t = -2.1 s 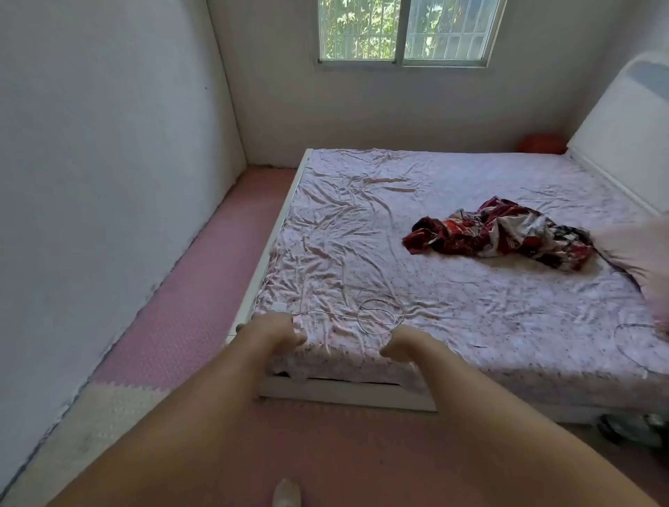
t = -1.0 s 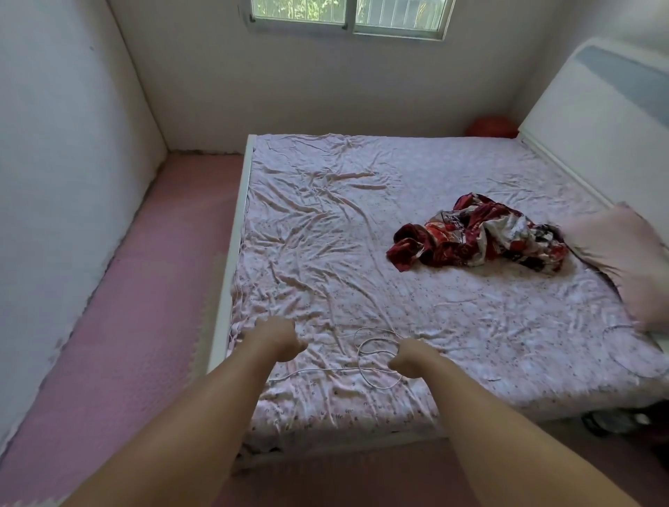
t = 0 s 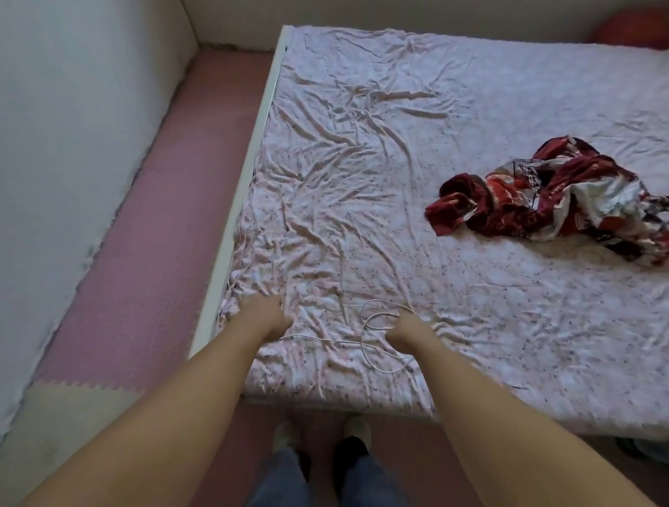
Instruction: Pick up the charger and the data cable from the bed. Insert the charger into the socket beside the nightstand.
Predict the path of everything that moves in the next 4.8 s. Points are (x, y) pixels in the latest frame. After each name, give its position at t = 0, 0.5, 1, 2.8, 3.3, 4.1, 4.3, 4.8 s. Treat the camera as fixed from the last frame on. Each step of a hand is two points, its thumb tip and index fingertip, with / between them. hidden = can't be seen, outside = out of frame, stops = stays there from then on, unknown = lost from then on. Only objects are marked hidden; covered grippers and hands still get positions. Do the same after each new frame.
white charger block: (256, 332) (256, 332) (251, 332) (270, 320) (349, 289) outside outside outside
white data cable: (380, 337) (380, 337) (387, 334) (380, 322) (426, 357) outside outside outside
left hand: (292, 317)/(276, 297) (276, 331)/(269, 311) (268, 341)/(256, 326) (279, 316)/(252, 315) (357, 305)/(354, 280) outside outside outside
right hand: (400, 336)/(400, 343) (368, 349)/(391, 338) (381, 344)/(401, 353) (385, 327)/(387, 324) (447, 340)/(449, 344) outside outside unknown

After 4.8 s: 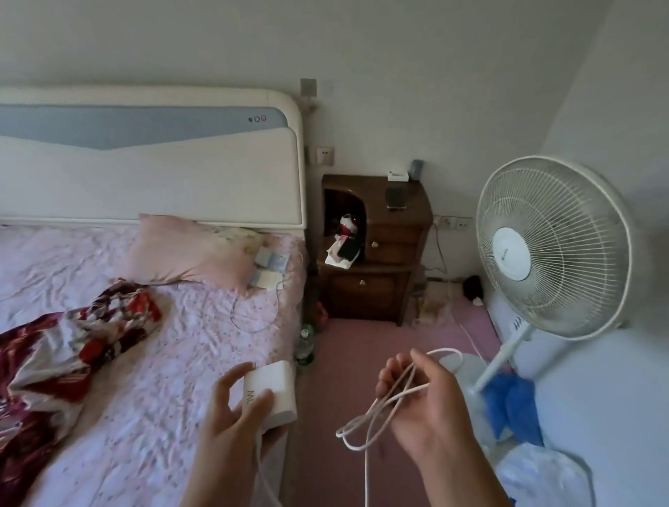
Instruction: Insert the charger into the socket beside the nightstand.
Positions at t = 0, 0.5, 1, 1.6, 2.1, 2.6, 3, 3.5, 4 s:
white charger block: (270, 394) (266, 224) (307, 181) (331, 162) (329, 141) (340, 135) (340, 133) (333, 147) (329, 149)
white data cable: (387, 406) (391, 263) (406, 210) (405, 181) (385, 155) (382, 141) (376, 141) (365, 150) (359, 154)
left hand: (268, 391)/(261, 363) (263, 225)/(258, 210) (305, 182)/(301, 169) (329, 161)/(324, 153) (328, 140)/(325, 133) (338, 134)/(337, 126) (337, 131)/(337, 126) (331, 145)/(325, 143) (330, 150)/(326, 144)
right hand: (403, 348)/(397, 357) (424, 230)/(419, 226) (428, 185)/(422, 182) (421, 160)/(418, 158) (400, 138)/(399, 134) (391, 128)/(390, 124) (381, 129)/(381, 126) (372, 139)/(370, 137) (366, 144)/(364, 143)

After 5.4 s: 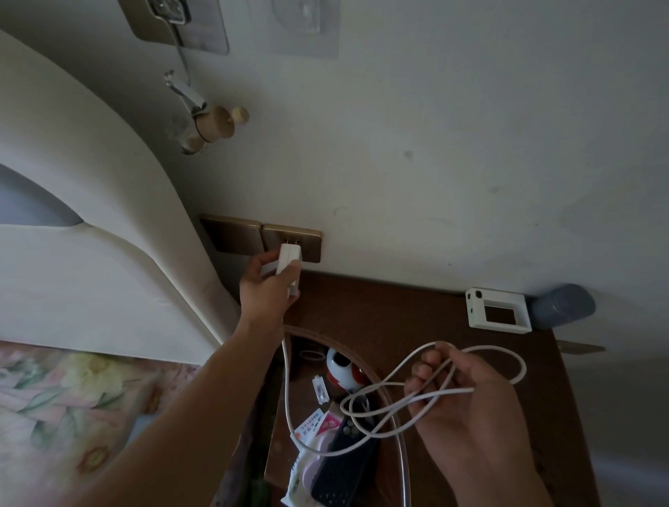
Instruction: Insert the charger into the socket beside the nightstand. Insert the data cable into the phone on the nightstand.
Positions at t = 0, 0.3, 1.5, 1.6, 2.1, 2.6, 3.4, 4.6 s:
white data cable: (399, 402) (406, 400) (484, 436) (482, 436) (512, 450) outside outside hidden
left hand: (295, 263)/(280, 251) (297, 253)/(281, 245) (295, 253)/(276, 251) (295, 255)/(276, 252) (291, 264)/(276, 259) (273, 298)/(257, 280) (503, 382)/(542, 386) unknown
right hand: (435, 343)/(427, 337) (442, 344)/(439, 341) (539, 445)/(544, 445) (542, 444)/(546, 448) (612, 441)/(593, 437) outside unknown

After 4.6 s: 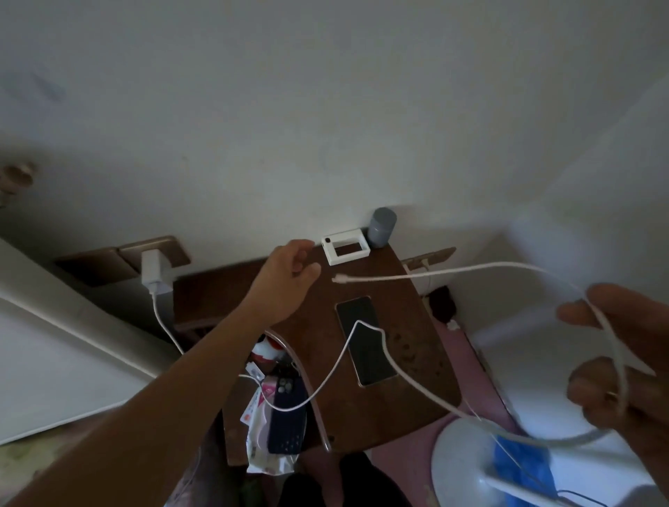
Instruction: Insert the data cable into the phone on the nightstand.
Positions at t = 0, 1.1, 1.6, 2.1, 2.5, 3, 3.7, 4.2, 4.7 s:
white data cable: hidden hidden hidden hidden (377, 400) (314, 431) (309, 452) stops

